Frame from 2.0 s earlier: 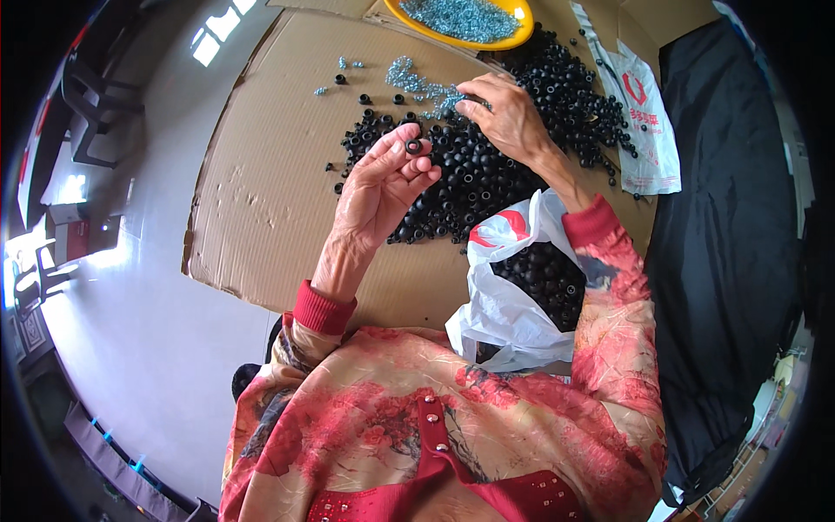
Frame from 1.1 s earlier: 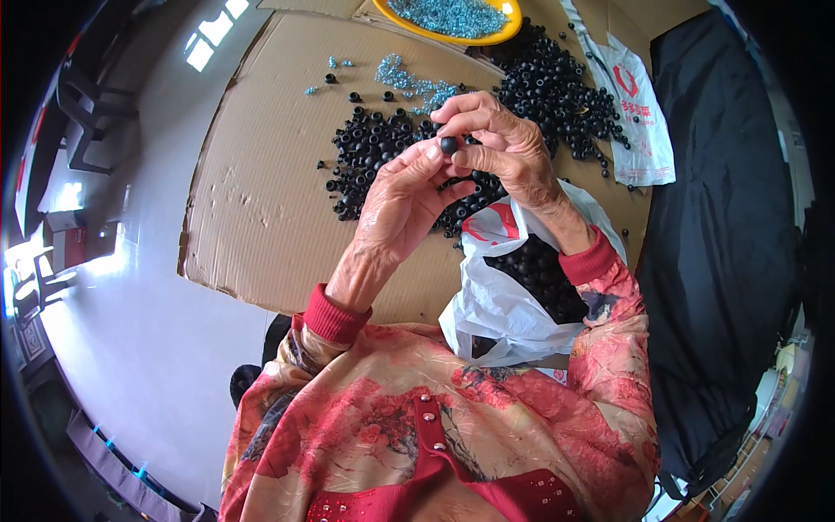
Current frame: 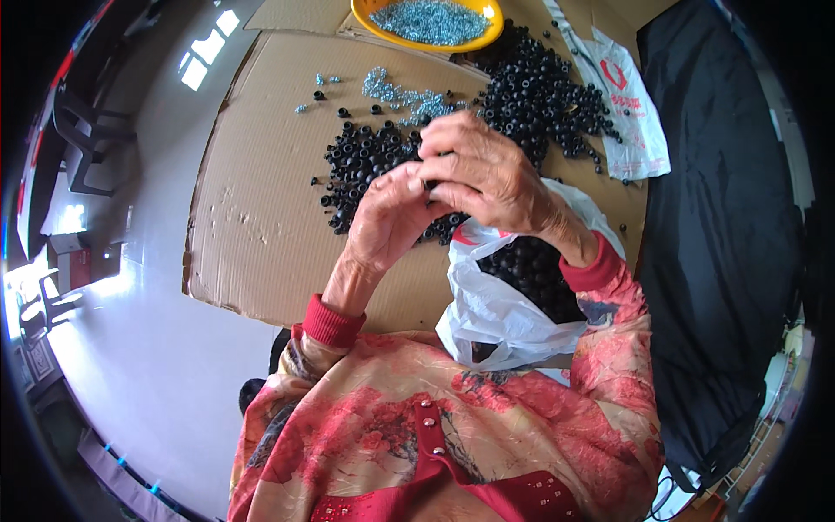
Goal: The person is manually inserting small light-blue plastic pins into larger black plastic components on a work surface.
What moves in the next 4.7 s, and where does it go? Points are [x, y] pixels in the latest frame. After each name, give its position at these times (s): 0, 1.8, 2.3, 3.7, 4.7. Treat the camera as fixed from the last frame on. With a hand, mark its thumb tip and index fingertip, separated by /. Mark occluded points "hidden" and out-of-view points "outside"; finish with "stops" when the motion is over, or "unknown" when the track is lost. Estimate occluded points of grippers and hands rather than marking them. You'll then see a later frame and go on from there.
black round plastic shell: [429, 184] [408, 131] [432, 146] [424, 130] [435, 130]
small black plastic plunger: hidden hidden hidden [451, 97] [451, 120]
left hand: [414, 178]/[436, 166] [395, 135]/[413, 130] [425, 151]/[434, 142] [408, 133]/[430, 132] [417, 134]/[441, 130]
right hand: [438, 190]/[426, 175] [456, 110]/[461, 108] [446, 148]/[453, 138] [460, 91]/[450, 90] [463, 123]/[450, 110]

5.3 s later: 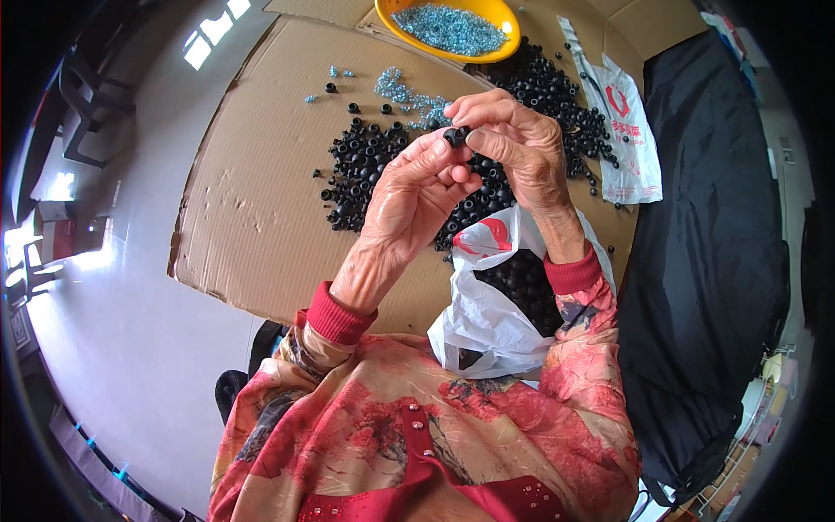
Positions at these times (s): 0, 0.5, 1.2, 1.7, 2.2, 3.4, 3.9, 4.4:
black round plastic shell: [454, 137] [456, 142] [456, 146] [455, 146] [450, 143] [464, 158] [539, 227] hidden
left hand: [433, 140]/[456, 140] [441, 146]/[454, 136] [434, 146]/[455, 142] [432, 148]/[455, 145] [433, 147]/[451, 137] [445, 158]/[461, 151] [413, 142]/[434, 145] [390, 130]/[404, 130]
right hand: [472, 139]/[464, 124] [478, 140]/[470, 127] [482, 143]/[478, 130] [475, 149]/[471, 134] [462, 162]/[473, 136] [469, 167]/[477, 149] [539, 239]/[551, 221] [486, 138]/[485, 132]

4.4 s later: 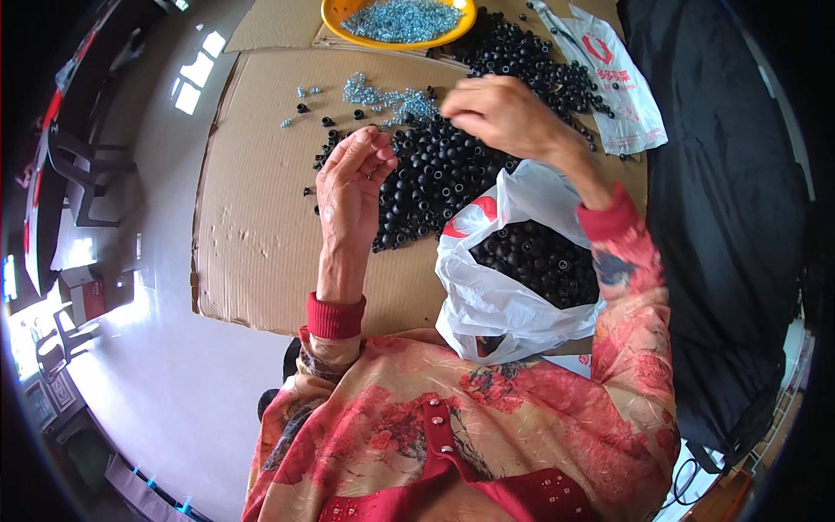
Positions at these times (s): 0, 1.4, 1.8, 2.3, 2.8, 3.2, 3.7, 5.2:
black round plastic shell: hidden [397, 132] [404, 136] [436, 162] [400, 142] [397, 142] [390, 140] [388, 138]
left hand: [358, 136]/[374, 132] [379, 135]/[401, 134] [385, 135]/[405, 133] [418, 160]/[435, 156] [387, 147]/[399, 141] [384, 144]/[395, 139] [378, 144]/[391, 137] [375, 143]/[387, 137]
right hand: [456, 119]/[454, 113] [407, 136]/[395, 119] [414, 146]/[402, 126] [447, 166]/[436, 143] [438, 83]/[427, 80] [440, 89]/[439, 86] [438, 98]/[435, 97] [440, 77]/[440, 75]

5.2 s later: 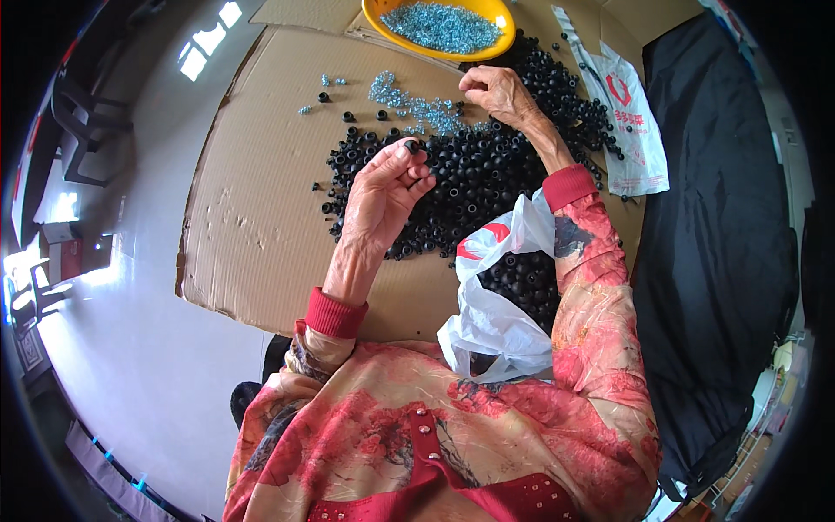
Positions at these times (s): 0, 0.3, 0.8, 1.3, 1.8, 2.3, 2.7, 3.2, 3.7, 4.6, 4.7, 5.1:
black round plastic shell: [412, 146] [416, 147] [417, 144] [423, 150] [426, 152] [445, 178] [429, 163] [427, 157] [418, 152] [417, 149] [425, 144] [422, 139]
small black plastic plunger: hidden hidden hidden hidden hidden hidden hidden hidden hidden [459, 101] [456, 107] [440, 132]
small light-blue pin: hidden hidden [467, 107] [432, 154] hidden hidden hidden hidden hidden hidden hidden hidden
left hand: [398, 149]/[411, 144] [401, 151]/[414, 146] [404, 147]/[417, 142] [414, 155]/[422, 145] [416, 155]/[430, 148] [431, 176]/[449, 171] [414, 165]/[430, 165] [411, 157]/[425, 161] [405, 156]/[421, 150] [403, 153]/[420, 149] [411, 147]/[427, 143] [407, 144]/[428, 135]
right hand: [468, 91]/[468, 90] [486, 113]/[480, 112] [477, 111]/[479, 106] [443, 158]/[448, 149] [438, 157]/[447, 149] [450, 188]/[449, 171] [509, 103]/[507, 99] [490, 115]/[488, 114] [483, 105]/[481, 104] [464, 107]/[461, 100] [461, 116]/[459, 106] [446, 141]/[440, 124]

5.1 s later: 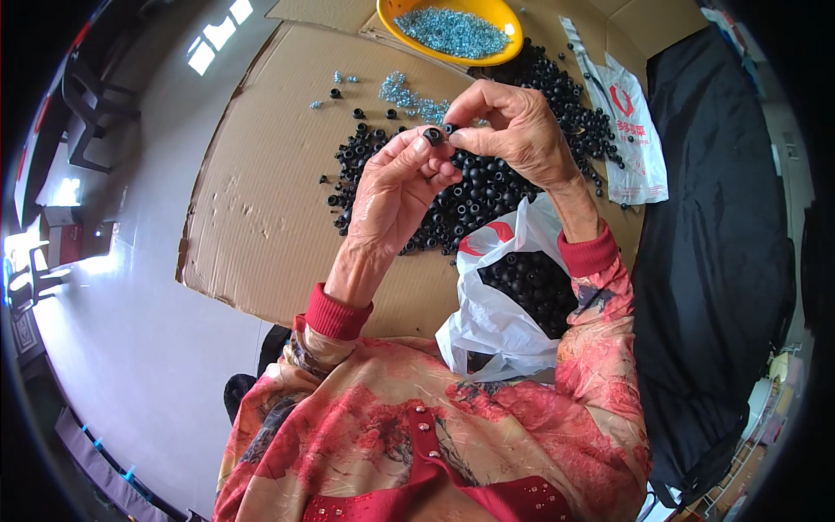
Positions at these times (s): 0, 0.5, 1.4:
black round plastic shell: [432, 136] [438, 139] [449, 142]
small black plastic plunger: [449, 129] [448, 138] [468, 143]
right hand: [455, 138]/[449, 122] [455, 138]/[450, 131] [473, 154]/[474, 132]

